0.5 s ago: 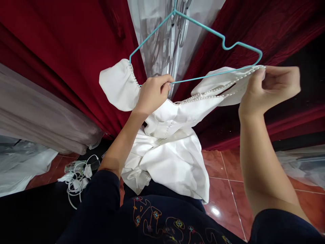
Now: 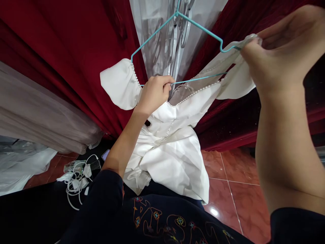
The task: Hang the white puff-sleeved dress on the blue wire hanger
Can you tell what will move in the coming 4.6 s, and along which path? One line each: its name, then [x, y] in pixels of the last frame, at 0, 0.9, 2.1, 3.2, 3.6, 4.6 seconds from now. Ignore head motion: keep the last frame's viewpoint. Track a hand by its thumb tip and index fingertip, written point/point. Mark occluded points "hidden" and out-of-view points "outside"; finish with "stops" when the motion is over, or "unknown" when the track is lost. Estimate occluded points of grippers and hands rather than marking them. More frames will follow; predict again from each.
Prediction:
white puff-sleeved dress: [168, 138] [163, 140] [168, 140] [165, 139] [164, 139] [161, 142]
blue wire hanger: [180, 51] [174, 53] [173, 52] [174, 52] [175, 51] [180, 51]
left hand: [165, 86]/[176, 86] [139, 72]/[137, 54] [152, 83]/[154, 85] [150, 86]/[158, 86] [152, 85]/[157, 85] [99, 78]/[94, 78]
right hand: [250, 45]/[250, 43] [170, 91]/[165, 85] [178, 89]/[171, 81] [246, 49]/[247, 39] [259, 71]/[267, 70] [194, 84]/[186, 81]

